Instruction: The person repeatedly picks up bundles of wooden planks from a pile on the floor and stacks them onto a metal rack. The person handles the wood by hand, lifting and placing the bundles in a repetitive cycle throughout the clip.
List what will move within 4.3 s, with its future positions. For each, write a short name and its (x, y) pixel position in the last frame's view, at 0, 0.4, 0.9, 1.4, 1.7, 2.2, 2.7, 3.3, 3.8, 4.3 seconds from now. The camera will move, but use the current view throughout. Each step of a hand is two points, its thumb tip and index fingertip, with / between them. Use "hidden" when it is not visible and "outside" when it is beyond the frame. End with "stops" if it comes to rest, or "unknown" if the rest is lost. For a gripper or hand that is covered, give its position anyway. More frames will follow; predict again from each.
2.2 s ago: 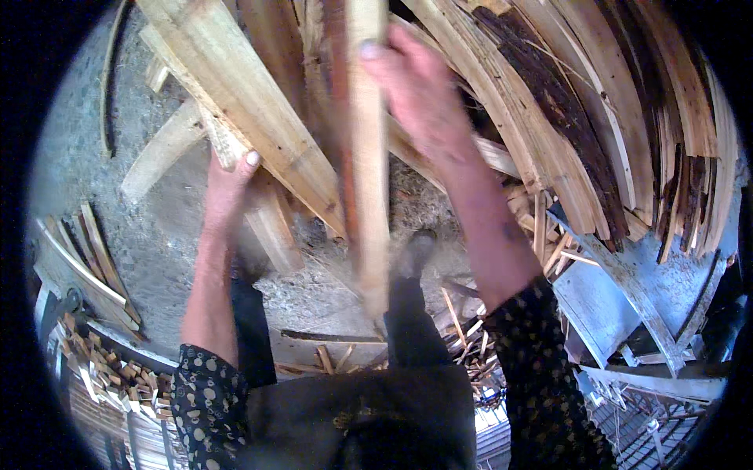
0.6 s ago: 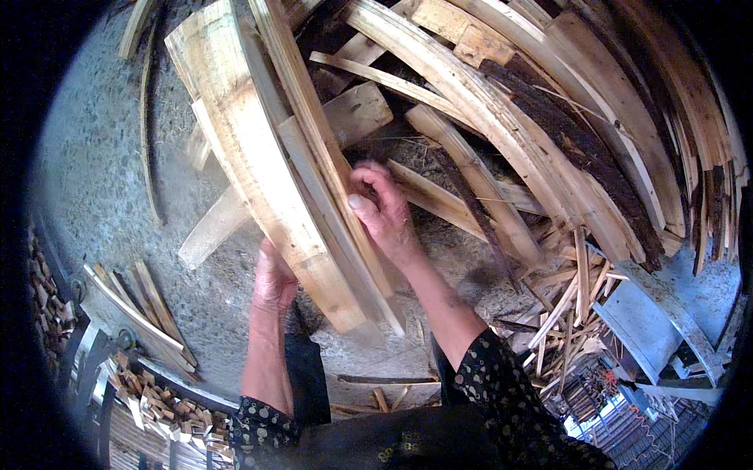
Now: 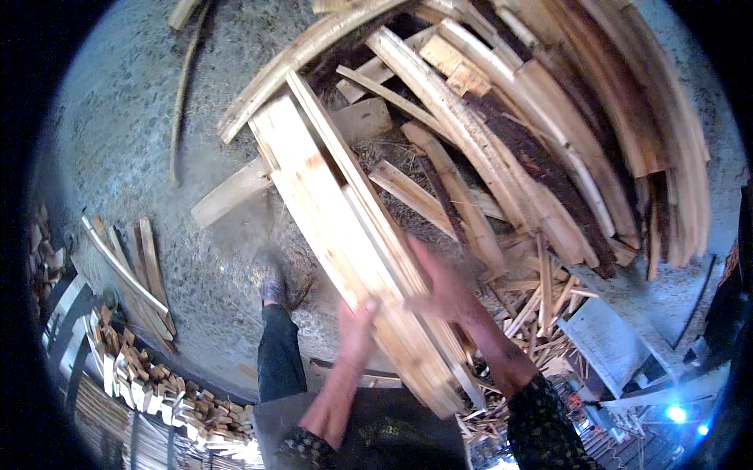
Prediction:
bundle of pale wooden planks: (347, 241) (429, 378) (398, 355) hidden hidden hidden hidden hidden hidden hidden
left hand: (374, 298)/(368, 276) (428, 405)/(422, 380) (402, 388)/(392, 366) unknown
right hand: (401, 301)/(412, 235) (452, 400)/(455, 356) (414, 396)/(422, 354) unknown

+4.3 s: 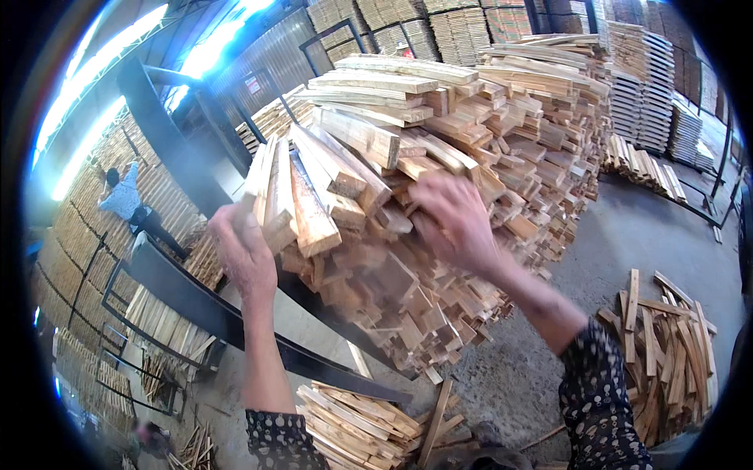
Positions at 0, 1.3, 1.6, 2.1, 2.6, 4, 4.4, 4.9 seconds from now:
left hand: (245, 215)/(239, 206) outside outside unknown

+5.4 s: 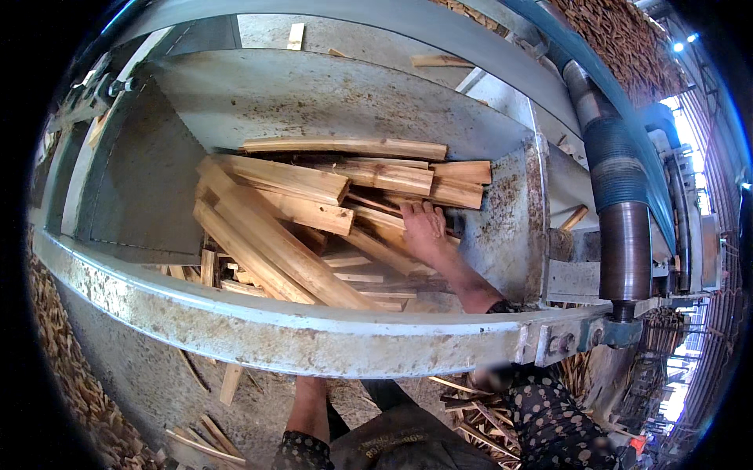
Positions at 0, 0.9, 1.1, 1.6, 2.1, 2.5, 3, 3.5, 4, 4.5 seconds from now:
bundle of light wooden planks: (277, 253) (276, 216) (280, 310) (262, 285) (251, 288) (244, 326) outside (307, 443) outside hidden
left hand: (302, 306)/(316, 298) (345, 308)/(339, 298) (313, 316)/(319, 309) (282, 308)/(298, 296) (257, 308)/(276, 292) (272, 332)/(292, 322) (374, 468)/(374, 451) (344, 438)/(351, 429) outside/(296, 459) unknown
right hand: (410, 230)/(407, 208) (337, 274)/(339, 246) (332, 295)/(332, 269) (310, 248)/(319, 234) (276, 280)/(282, 258) (264, 309)/(278, 279) (369, 459)/(371, 434) (360, 433)/(359, 413) outside/(290, 450) unknown

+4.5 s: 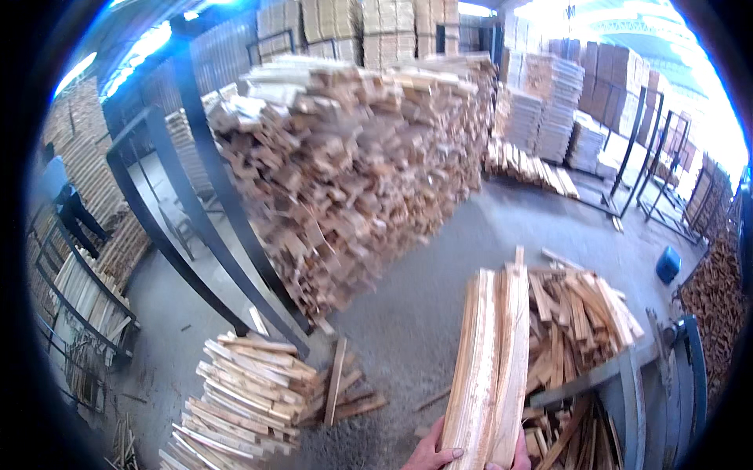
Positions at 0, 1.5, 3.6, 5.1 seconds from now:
bundle of light wooden planks: (492, 370) (246, 85) (253, 66) hidden
left hand: (464, 449)/(454, 411) (253, 113)/(249, 99) unknown
right hand: (490, 455)/(505, 425) (263, 105)/(267, 88) (285, 54)/(287, 57) (437, 469)/outside

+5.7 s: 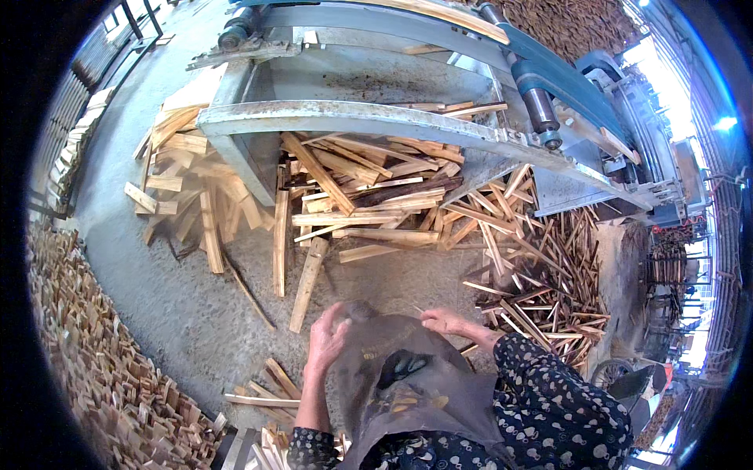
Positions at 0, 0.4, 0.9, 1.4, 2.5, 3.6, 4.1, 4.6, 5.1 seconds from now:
narrow plank with dark bark edge: hidden (383, 151) (363, 150) (367, 188) (336, 203) (325, 215) (319, 217) (365, 192) hidden
thin wooden stick: hidden hidden (337, 138) (337, 138) (337, 138) (327, 156) (518, 277) hidden hidden
left hand: (346, 324)/(340, 306) (334, 343)/(333, 339) (425, 314)/(424, 313) (403, 269)/(401, 270) (363, 222)/(368, 220) (346, 249)/(358, 229) (341, 245)/(351, 228) (417, 237)/(408, 231) (346, 214)/(334, 215)
right hand: (423, 326)/(421, 321) (428, 202)/(427, 177) (408, 170)/(410, 167) (408, 218)/(412, 216) (490, 225)/(486, 216) (362, 148)/(359, 138) (511, 247)/(514, 245) (391, 212)/(394, 217) (418, 177)/(412, 165)

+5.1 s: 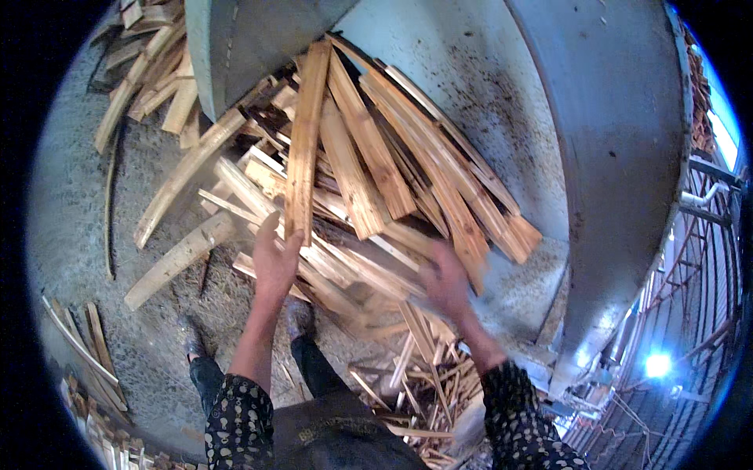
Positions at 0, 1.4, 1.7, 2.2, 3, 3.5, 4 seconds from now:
bundle of golden wooden planks: (304, 141) (323, 148) (315, 154) (305, 154) (299, 156) (317, 150) (313, 154)
thin bark-covered strip: hidden hidden hidden hidden (344, 150) (374, 142) (431, 410)
left hand: (294, 233)/(276, 216) (313, 201)/(299, 196) (313, 204)/(280, 194) (318, 207)/(285, 177) (305, 204)/(288, 184) (320, 203)/(308, 184) (312, 199)/(304, 192)
right hand: (425, 269)/(432, 245) (358, 200)/(364, 194) (347, 202)/(349, 186) (328, 204)/(327, 189) (347, 193)/(351, 183) (382, 205)/(391, 203) (453, 412)/(458, 394)

